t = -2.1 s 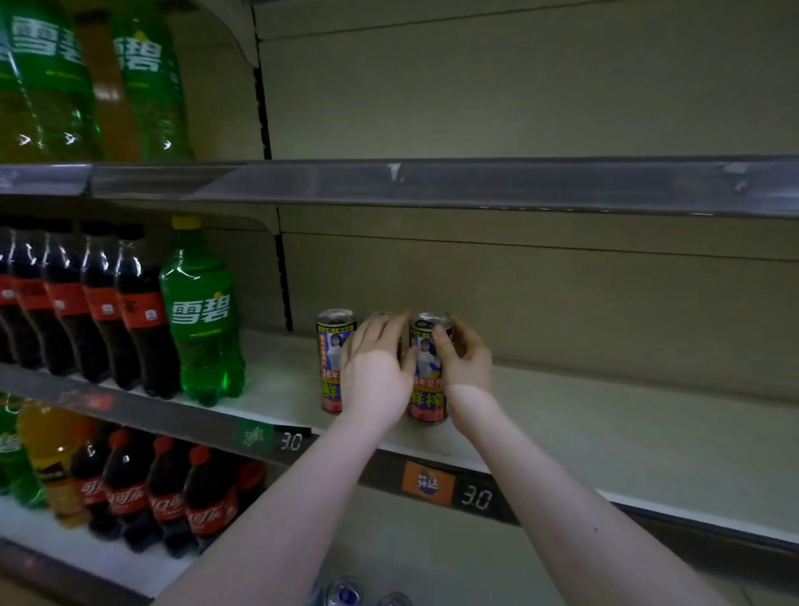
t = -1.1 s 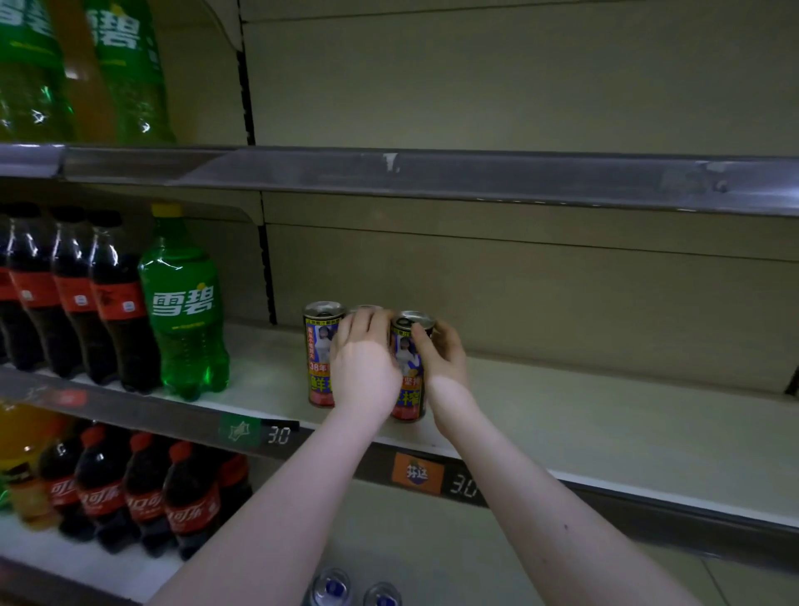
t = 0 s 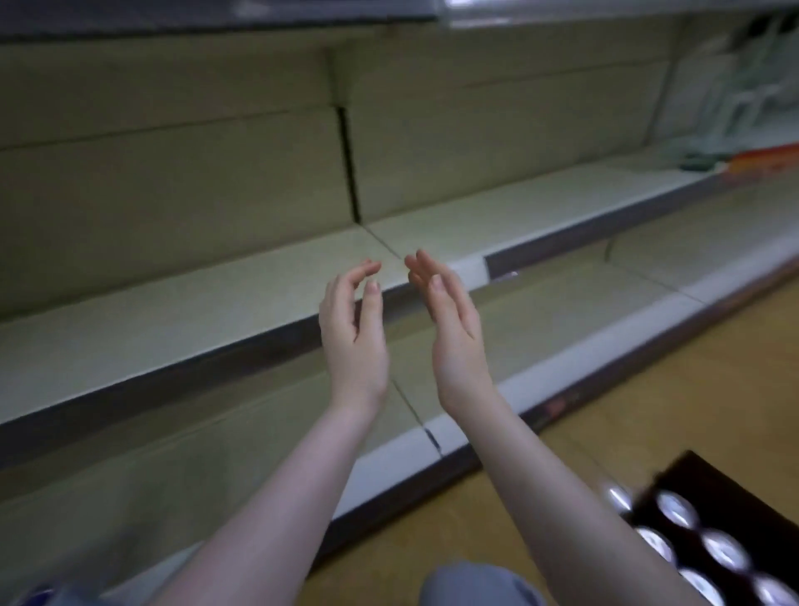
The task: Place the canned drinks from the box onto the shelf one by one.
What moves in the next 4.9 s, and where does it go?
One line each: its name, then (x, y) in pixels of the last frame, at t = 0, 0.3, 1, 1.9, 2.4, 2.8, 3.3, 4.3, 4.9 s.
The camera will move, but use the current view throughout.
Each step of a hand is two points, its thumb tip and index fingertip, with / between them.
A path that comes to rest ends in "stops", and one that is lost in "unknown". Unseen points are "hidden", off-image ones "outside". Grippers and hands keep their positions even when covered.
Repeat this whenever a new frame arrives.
slim colorful coconut drink can: hidden outside outside outside outside outside outside (794, 411) (266, 377)
left hand: (372, 281)/(387, 264) (631, 315)/(643, 305) outside (798, 559)/outside (775, 549)/outside (745, 540)/(760, 535) (792, 543)/outside (793, 357)/(780, 357) (211, 281)/(261, 285)
right hand: (429, 279)/(413, 253) (711, 334)/(687, 306) outside outside outside outside outside outside/(779, 340) (264, 298)/(245, 266)

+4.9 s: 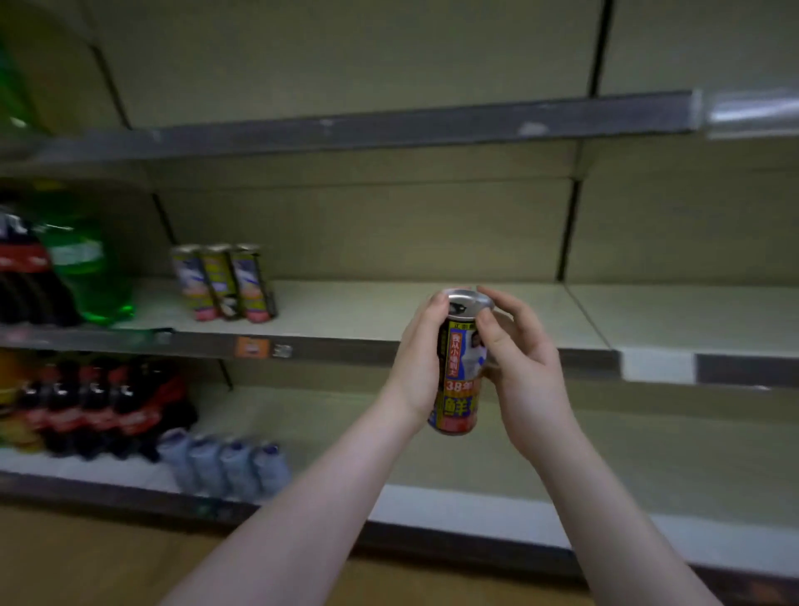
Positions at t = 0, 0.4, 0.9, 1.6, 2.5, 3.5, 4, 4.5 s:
slim colorful coconut drink can: (458, 362) (288, 333) (265, 298) (277, 281) stops
left hand: (449, 293)/(469, 305) (253, 255)/(298, 278) (231, 256)/(238, 265) (241, 280)/(254, 266) (248, 281)/(258, 267) (532, 321)/(557, 313) outside outside
right hand: (476, 313)/(471, 290) (279, 280)/(276, 272) (258, 249)/(268, 247) (265, 246)/(284, 241) (274, 252)/(299, 245) (578, 350)/(583, 325) outside outside

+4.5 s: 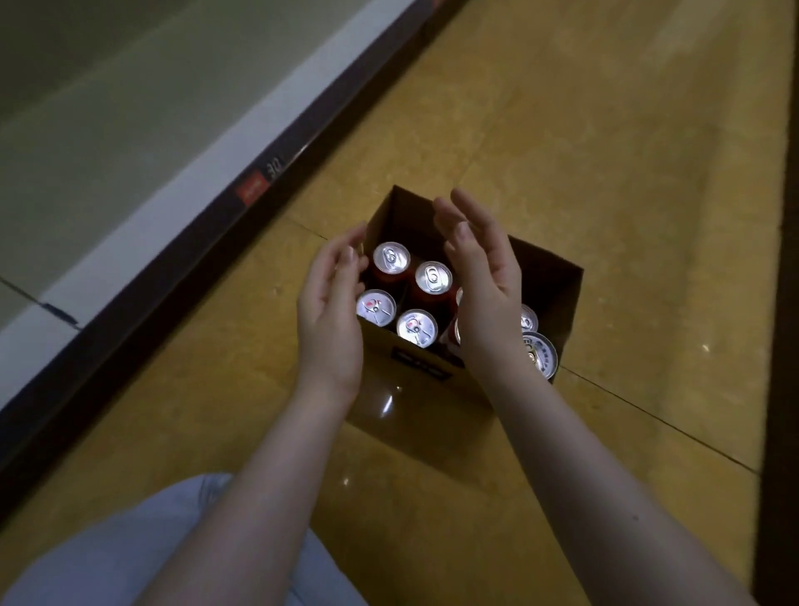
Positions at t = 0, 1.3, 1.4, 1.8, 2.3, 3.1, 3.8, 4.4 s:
red herbal tea can: (391, 264) (387, 261) (387, 265) (386, 234) (274, 168) hidden hidden hidden
left hand: (350, 249)/(375, 227) (324, 252)/(319, 222) (322, 250)/(318, 221) (333, 241)/(330, 213) (205, 125)/(266, 95) unknown
right hand: (456, 229)/(450, 198) (373, 275)/(403, 239) (372, 276)/(402, 241) (360, 238)/(398, 194) (234, 173)/(273, 65) unknown

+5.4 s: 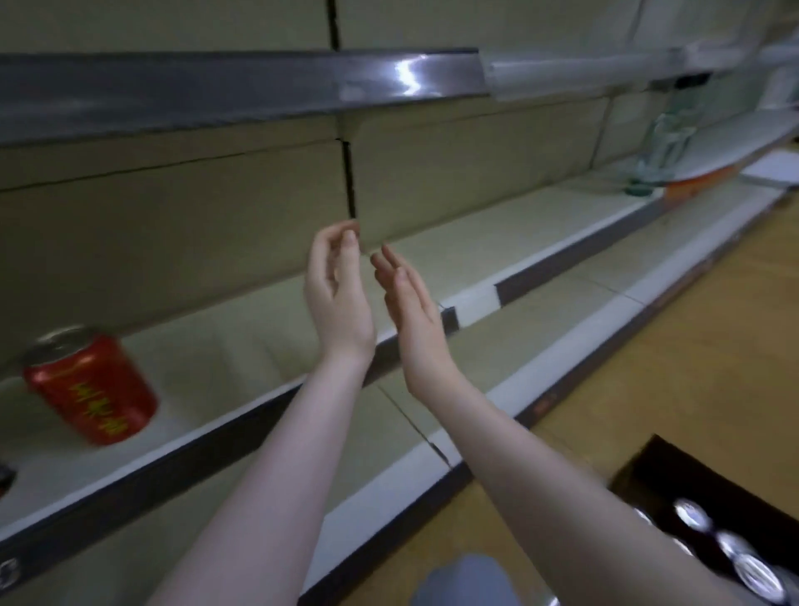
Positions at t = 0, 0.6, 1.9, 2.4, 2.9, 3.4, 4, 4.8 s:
red herbal tea can: (689, 519) (689, 519) (703, 519) (713, 509) (752, 487) (676, 388) (445, 294) (198, 343)
left hand: (348, 237)/(360, 229) (777, 315)/(795, 308) (695, 501)/(685, 504) (708, 501)/(690, 496) (737, 467)/(729, 467) (665, 349)/(651, 357) (428, 239)/(421, 261) (145, 294)/(139, 285)
right hand: (392, 270)/(379, 245) outside (722, 480)/(703, 495) (728, 482)/(720, 498) (790, 478)/(773, 468) (694, 376)/(685, 358) (466, 258)/(454, 248) (200, 317)/(208, 294)

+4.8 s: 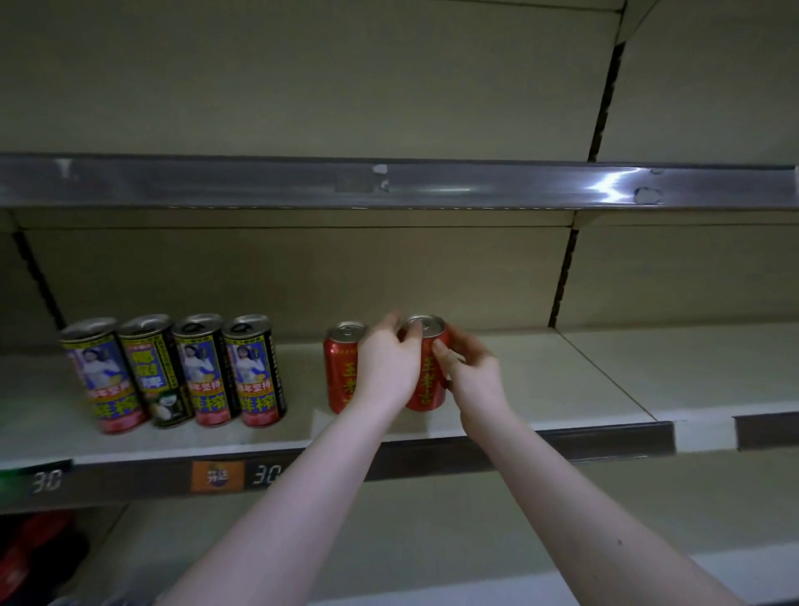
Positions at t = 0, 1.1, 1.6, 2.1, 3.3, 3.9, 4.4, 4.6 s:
red herbal tea can: (426, 362) (426, 379) stops
left hand: (412, 314)/(403, 307) (383, 322)/(380, 313) (719, 407)/(708, 389) outside outside outside outside outside
right hand: (434, 343)/(440, 327) (430, 340)/(447, 328) (748, 423)/(725, 405) outside outside outside outside outside

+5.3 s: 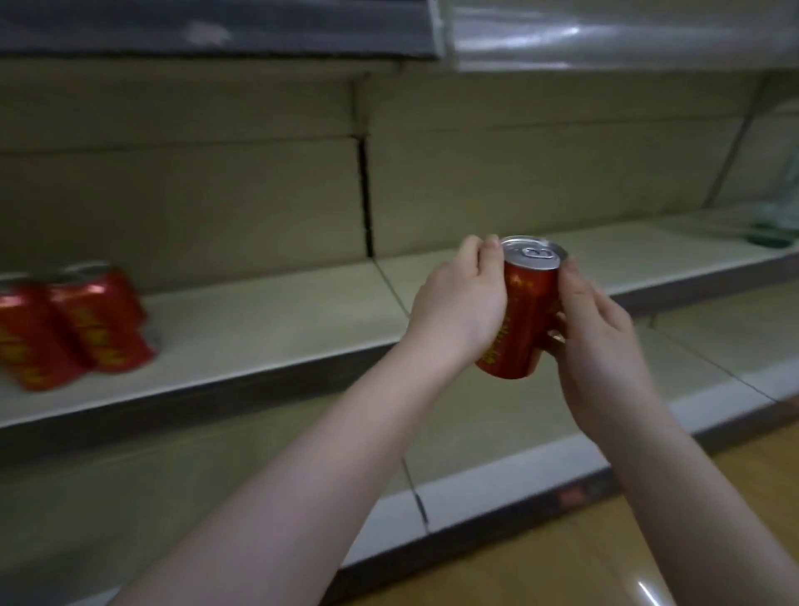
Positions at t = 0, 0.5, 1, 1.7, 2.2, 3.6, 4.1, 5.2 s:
red herbal tea can: (521, 307) (193, 287) (128, 308) (154, 309) (172, 316) hidden hidden hidden
left hand: (489, 228)/(499, 248) (168, 216)/(193, 229) (98, 245)/(119, 256) (134, 267)/(144, 260) (173, 240)/(152, 235) outside outside outside
right hand: (562, 260)/(523, 257) (235, 231)/(225, 239) (166, 256)/(170, 256) (173, 264)/(181, 270) (277, 250)/(280, 253) outside outside outside

